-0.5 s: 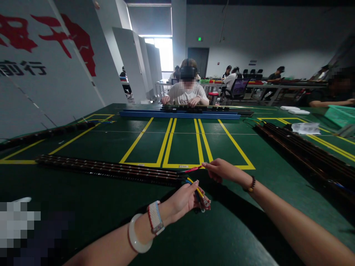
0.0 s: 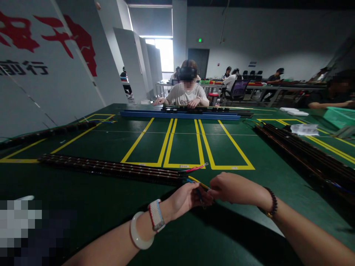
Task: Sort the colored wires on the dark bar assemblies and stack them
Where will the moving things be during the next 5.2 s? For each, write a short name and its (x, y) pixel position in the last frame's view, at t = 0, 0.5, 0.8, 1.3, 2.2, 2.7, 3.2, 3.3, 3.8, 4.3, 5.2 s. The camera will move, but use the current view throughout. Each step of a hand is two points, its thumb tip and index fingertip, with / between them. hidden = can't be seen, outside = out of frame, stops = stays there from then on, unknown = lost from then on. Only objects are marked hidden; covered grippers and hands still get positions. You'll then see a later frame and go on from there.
left hand: (199, 183)/(207, 190) (202, 187)/(207, 192) (201, 186)/(207, 190) (202, 184)/(204, 191) (197, 183)/(201, 194) (199, 192)/(189, 205) (202, 188)/(205, 196) (202, 189)/(205, 196) (201, 187)/(205, 196) (200, 180)/(210, 192) (201, 181)/(202, 188)
right hand: (210, 192)/(217, 199) (189, 186)/(200, 184) (206, 188)/(203, 180) (176, 163)/(183, 168) (203, 164)/(208, 174) (202, 165)/(207, 174) (202, 175)/(191, 167) (198, 175)/(196, 177) (209, 179)/(200, 166) (204, 187)/(210, 191) (201, 193)/(204, 193)

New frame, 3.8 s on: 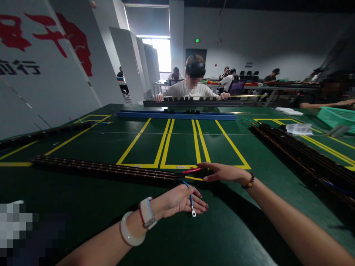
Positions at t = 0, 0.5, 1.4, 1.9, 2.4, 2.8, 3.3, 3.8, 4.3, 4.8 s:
left hand: (198, 188)/(201, 197) (196, 181)/(207, 192) (197, 182)/(199, 189) (198, 182)/(201, 190) (196, 181)/(202, 195) (195, 180)/(202, 196) (196, 181)/(200, 192) (198, 186)/(205, 195) (200, 187)/(207, 196) (196, 184)/(200, 195)
right hand: (205, 180)/(197, 166) (201, 188)/(207, 192) (198, 194)/(201, 194) (201, 196)/(209, 200) (202, 175)/(208, 179) (200, 166)/(204, 170) (202, 203)/(212, 206) (198, 185)/(205, 188) (168, 178)/(176, 176) (193, 160)/(199, 168)

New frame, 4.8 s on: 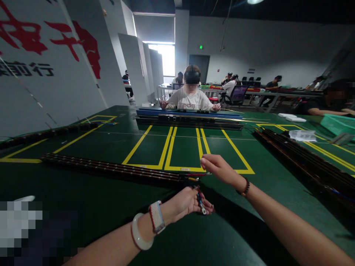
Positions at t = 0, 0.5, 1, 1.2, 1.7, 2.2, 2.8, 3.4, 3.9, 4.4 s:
long dark bar assembly with copper strips: (115, 169) (115, 169) (115, 169) (115, 169) (115, 169) (115, 169) (108, 169) (126, 163) (200, 165) outside
bunch of red, yellow and blue wires: (196, 183) (194, 180) (192, 179) (192, 179) (193, 182) (196, 180) (198, 179) (219, 172) outside outside
left hand: (201, 186)/(204, 197) (196, 183)/(201, 194) (199, 186)/(194, 202) (200, 189)/(192, 205) (200, 187)/(199, 205) (201, 198)/(198, 214) unknown
right hand: (199, 162)/(205, 171) (200, 170)/(206, 179) (199, 171)/(206, 180) (200, 170)/(206, 180) (199, 160)/(199, 164) (148, 186)/(154, 171) (141, 187)/(153, 171) (161, 175)/(172, 164) (252, 198)/(261, 190) outside

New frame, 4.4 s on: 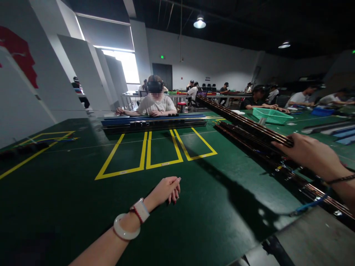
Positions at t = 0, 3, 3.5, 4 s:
long dark bar assembly with copper strips: (252, 126) (255, 133) (257, 135) (259, 138)
left hand: (182, 178)/(180, 190) (221, 152)/(221, 158) (221, 151)/(221, 156) (226, 152)/(225, 155)
right hand: (273, 144)/(288, 146) (248, 136)/(252, 137) unknown

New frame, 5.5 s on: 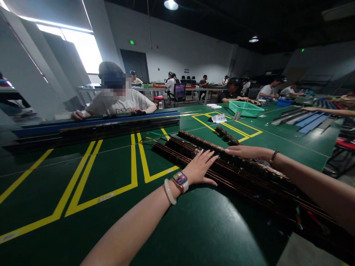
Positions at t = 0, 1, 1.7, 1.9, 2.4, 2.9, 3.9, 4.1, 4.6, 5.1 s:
long dark bar assembly with copper strips: (225, 154) hidden (213, 149) (211, 150) (200, 151) (200, 151) (190, 155) (187, 155) (176, 158) (161, 161)
stack of dark bar assemblies with wires: (227, 174) (221, 170) (219, 170) (217, 171) (211, 173) (212, 173) (205, 179) (204, 180) (195, 184) (182, 192)
left hand: (218, 187)/(219, 156) (217, 186)/(218, 157) (217, 186)/(215, 157) (216, 187)/(214, 158) (213, 192)/(207, 158) (214, 189)/(205, 157) (206, 199)/(196, 163) (206, 199)/(194, 164) (201, 203)/(188, 168) (187, 213)/(174, 175)

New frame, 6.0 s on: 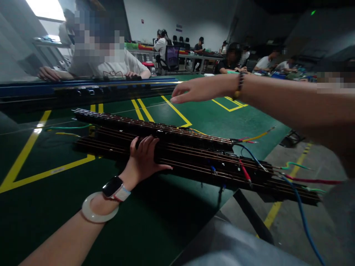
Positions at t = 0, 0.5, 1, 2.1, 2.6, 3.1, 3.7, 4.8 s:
long dark bar assembly with copper strips: (153, 129) (156, 130) (156, 130) (161, 129) (156, 121) (152, 121) (152, 121) (134, 111)
bunch of red, yellow and blue wires: (248, 147) (248, 150) (248, 150) (248, 141) (236, 123) (240, 121) (234, 121) (200, 94)
stack of dark bar assemblies with wires: (177, 159) (182, 160) (182, 160) (183, 156) (176, 142) (177, 143) (175, 142) (150, 123)
left hand: (171, 167)/(160, 139) (170, 167)/(162, 138) (171, 167)/(164, 139) (171, 163)/(162, 134) (175, 151)/(161, 127) (175, 151)/(160, 127) (174, 151)/(158, 128) (157, 126)/(145, 109)

